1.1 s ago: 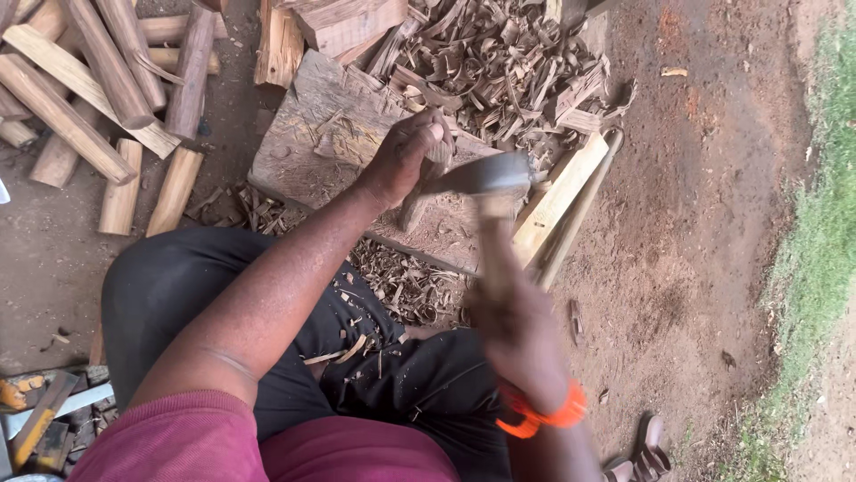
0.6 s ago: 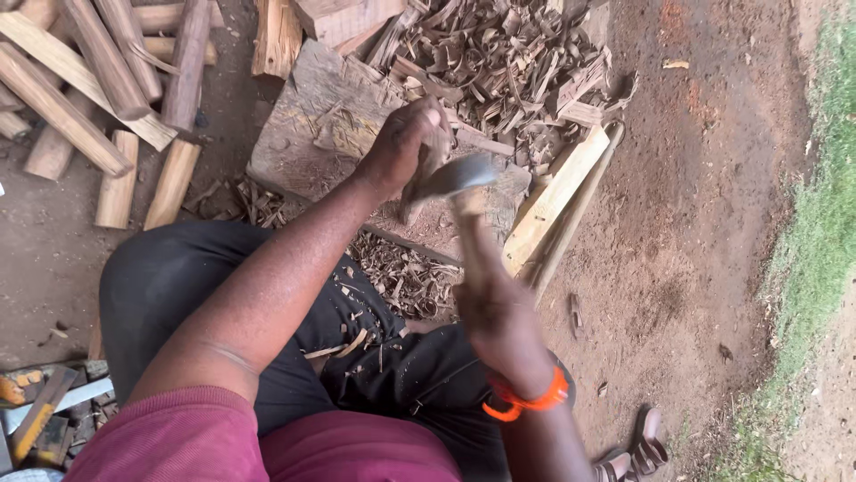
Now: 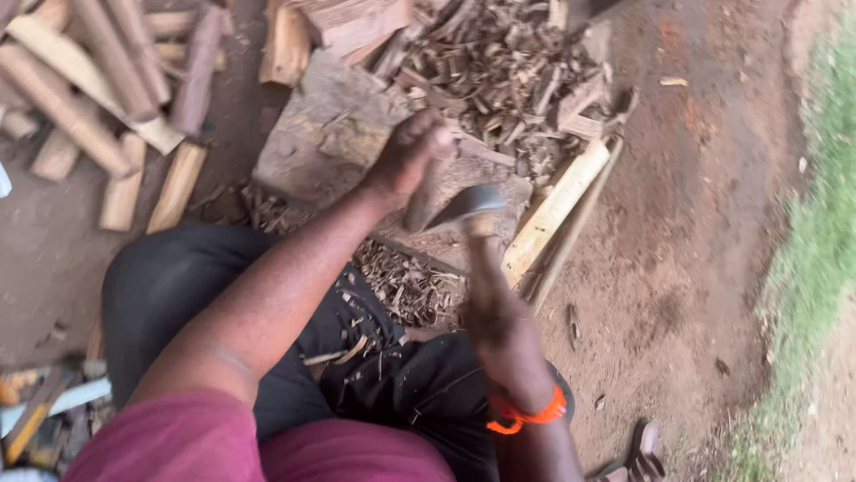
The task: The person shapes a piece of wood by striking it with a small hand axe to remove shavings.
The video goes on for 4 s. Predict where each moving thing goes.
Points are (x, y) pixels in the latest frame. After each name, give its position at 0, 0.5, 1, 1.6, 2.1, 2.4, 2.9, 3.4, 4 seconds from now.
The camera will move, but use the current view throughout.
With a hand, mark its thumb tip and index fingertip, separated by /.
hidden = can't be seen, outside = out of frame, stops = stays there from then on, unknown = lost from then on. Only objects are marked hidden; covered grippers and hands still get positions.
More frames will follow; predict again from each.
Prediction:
small hand axe with wooden handle: (481, 244) (477, 235) (481, 236) (535, 220) (530, 220) (481, 218) (511, 220) (527, 219) (528, 260)
short brown piece of wood: (427, 185) (431, 190) (427, 176) (429, 180) (424, 174) (423, 170) (423, 172) (419, 177) (445, 165)
left hand: (447, 135)/(449, 142) (436, 127)/(459, 151) (431, 112)/(444, 134) (432, 120)/(447, 147) (424, 108)/(440, 132) (423, 103)/(440, 124) (436, 105)/(447, 137) (434, 108)/(442, 148) (440, 112)/(464, 106)
right hand: (474, 305)/(493, 226) (475, 296)/(497, 221) (468, 299)/(494, 226) (505, 307)/(549, 229) (502, 301)/(547, 227) (472, 296)/(496, 223) (477, 318)/(513, 232) (493, 301)/(538, 224) (506, 323)/(543, 253)

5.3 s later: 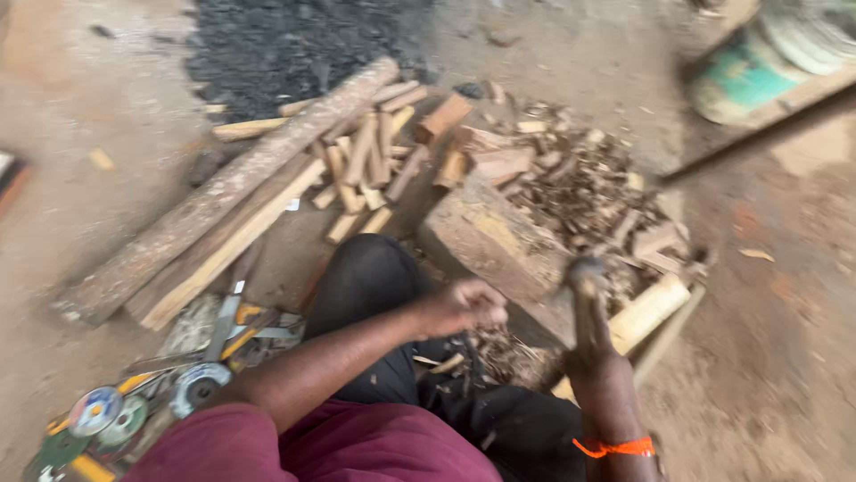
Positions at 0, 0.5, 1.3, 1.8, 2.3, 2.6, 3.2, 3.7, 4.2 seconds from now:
small hand axe with wooden handle: (588, 308) (503, 193) (333, 236) (329, 222) hidden hidden hidden (498, 218) (498, 211)
left hand: (500, 316)/(502, 305) (712, 335)/(709, 316) (689, 399)/(686, 385) (686, 306)/(679, 294) (647, 308)/(643, 299) (630, 327)/(625, 318) (508, 299)/(505, 293) (464, 208)/(461, 212) (509, 255)/(512, 230)
right hand: (572, 352)/(589, 298) (767, 437)/outside (665, 441)/(679, 440) outside outside outside (549, 339)/(545, 341) (581, 351)/(604, 344) (574, 354)/(598, 352)

